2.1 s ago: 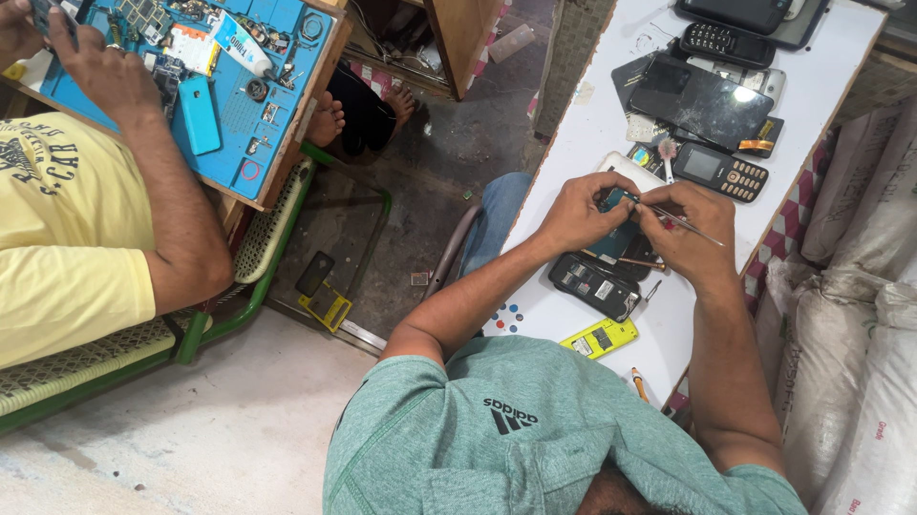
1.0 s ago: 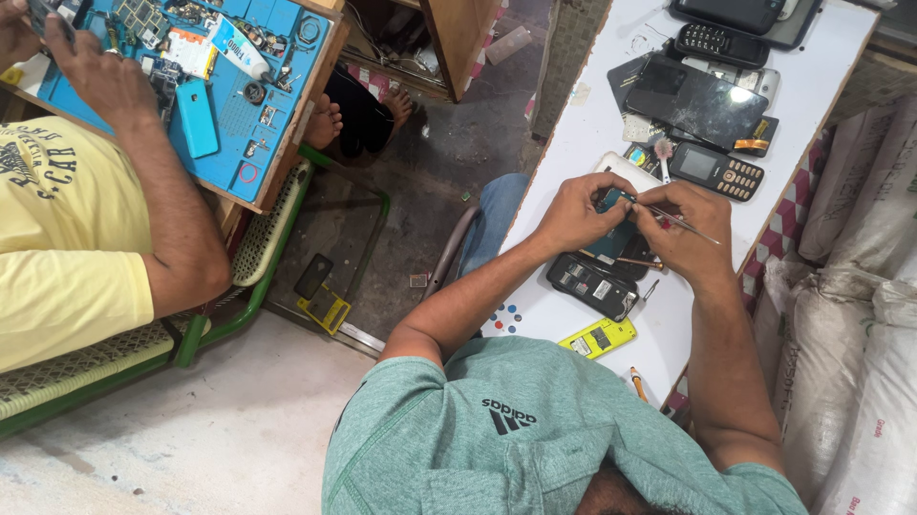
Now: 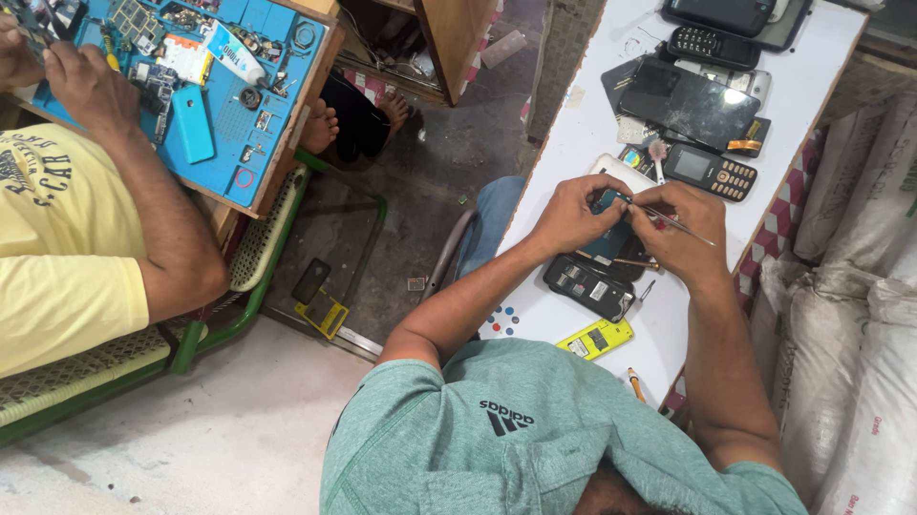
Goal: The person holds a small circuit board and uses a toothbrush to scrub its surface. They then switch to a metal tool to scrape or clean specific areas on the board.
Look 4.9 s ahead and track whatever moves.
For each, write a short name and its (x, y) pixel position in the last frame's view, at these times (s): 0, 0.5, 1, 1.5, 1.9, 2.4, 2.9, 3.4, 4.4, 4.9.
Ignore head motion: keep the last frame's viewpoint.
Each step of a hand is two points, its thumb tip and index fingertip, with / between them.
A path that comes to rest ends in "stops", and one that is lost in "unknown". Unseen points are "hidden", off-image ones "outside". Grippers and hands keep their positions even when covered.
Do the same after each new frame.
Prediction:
teal circuit board: (606, 225) (606, 226) (606, 225) (607, 226) (605, 225) (610, 228) (602, 231) (600, 241) stops
metal tweezers: (668, 220) (668, 219) (668, 218) (668, 219) (667, 219) (672, 223) (662, 229) (659, 244) stops
left hand: (623, 206)/(628, 195) (623, 208)/(627, 196) (625, 209)/(630, 194) (625, 210)/(629, 196) (623, 209)/(629, 196) (624, 210)/(628, 194) (612, 214)/(616, 199) (613, 222)/(617, 209) stops
right hand: (631, 208)/(639, 198) (629, 208)/(639, 198) (630, 208)/(638, 196) (630, 210)/(639, 199) (630, 208)/(639, 199) (633, 211)/(640, 199) (631, 221)/(635, 213) (631, 230)/(633, 227) stops

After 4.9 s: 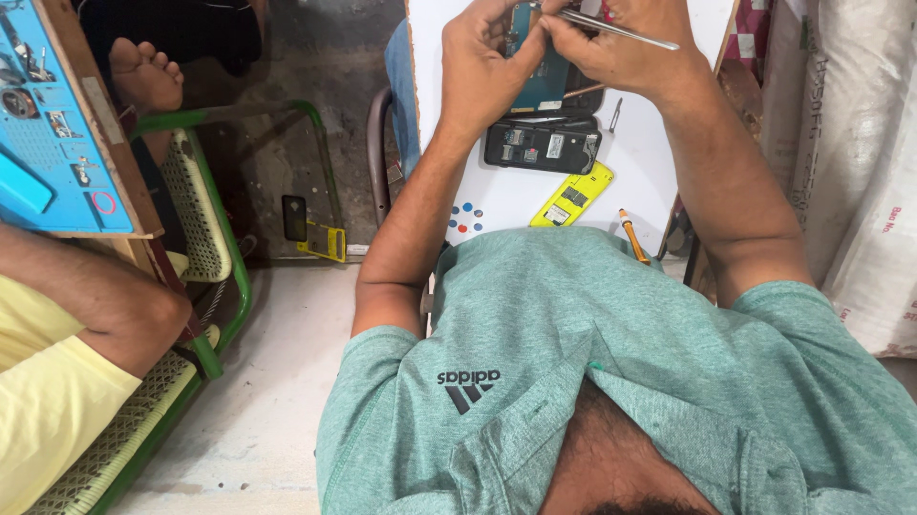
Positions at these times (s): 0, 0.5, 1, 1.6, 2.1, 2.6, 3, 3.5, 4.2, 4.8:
teal circuit board: (539, 60) (539, 42) (531, 46) (530, 40) (530, 39) (530, 39) (535, 37) stops
metal tweezers: (609, 27) (612, 3) (604, 2) (600, 4) outside outside outside outside outside outside
left hand: (544, 25)/outside (543, 7)/outside (538, 7)/outside (536, 8)/outside (537, 4)/outside (536, 7)/outside (539, 4)/outside stops
right hand: (561, 29)/(563, 17) (546, 2)/outside (538, 8)/outside (537, 8)/outside (539, 1)/outside (538, 0)/outside outside (540, 1)/outside (542, 0)/outside outside

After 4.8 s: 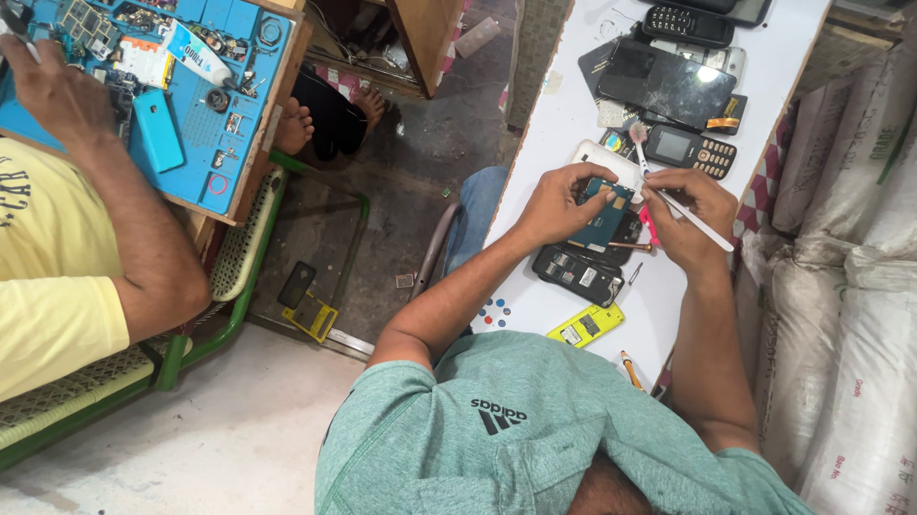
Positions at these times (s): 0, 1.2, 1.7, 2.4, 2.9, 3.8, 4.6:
left hand: (610, 198)/(613, 180) (611, 202)/(614, 182) (611, 203)/(614, 183) (611, 203)/(614, 184) (612, 204)/(614, 187) (613, 209)/(617, 190) (607, 213)/(608, 200)
right hand: (646, 192)/(653, 181) (651, 195)/(657, 185) (648, 196)/(655, 186) (648, 195)/(654, 186) (645, 196)/(653, 185) (647, 193)/(649, 185) (637, 208)/(642, 203)

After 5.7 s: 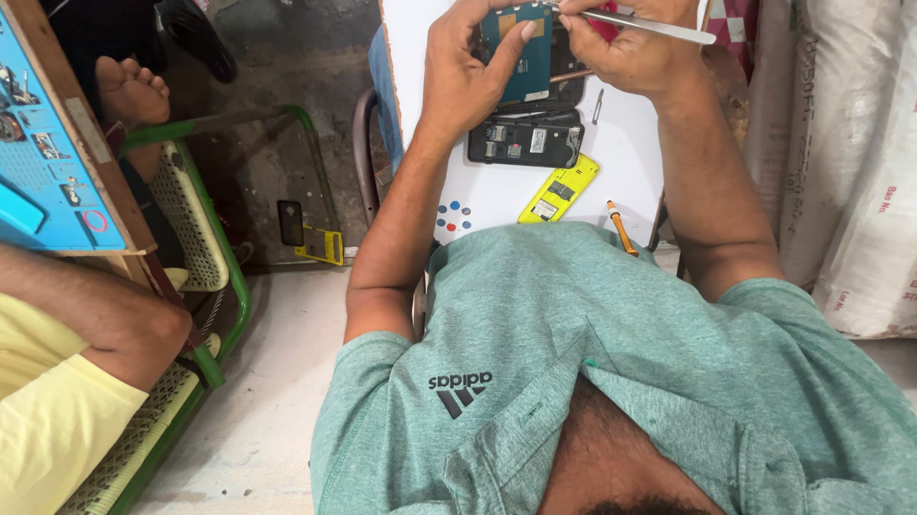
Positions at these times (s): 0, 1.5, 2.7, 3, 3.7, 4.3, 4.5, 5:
metal tweezers: (636, 23) outside outside outside (617, 9) (616, 8) (617, 5) (631, 8)
left hand: (527, 26)/(523, 6) (524, 14)/outside (522, 15)/outside (524, 17)/outside (527, 11)/outside (525, 9)/outside (524, 6)/outside outside
right hand: (575, 20)/(575, 12) (563, 0)/outside outside outside (554, 3)/outside (555, 2)/outside outside outside

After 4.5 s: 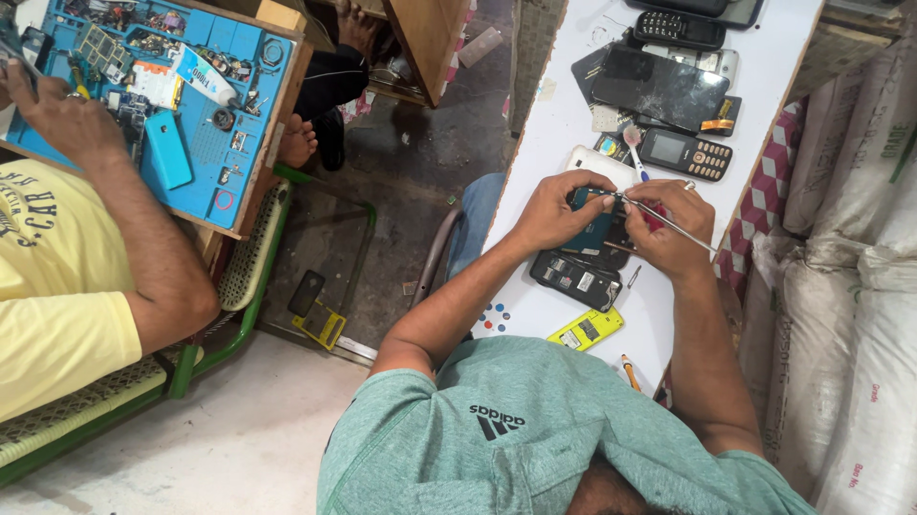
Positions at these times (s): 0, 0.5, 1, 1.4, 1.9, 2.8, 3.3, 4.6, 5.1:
metal tweezers: (669, 223) (678, 228) (653, 233) (651, 230) (650, 226) (650, 225) (648, 228) (641, 228) (641, 225)

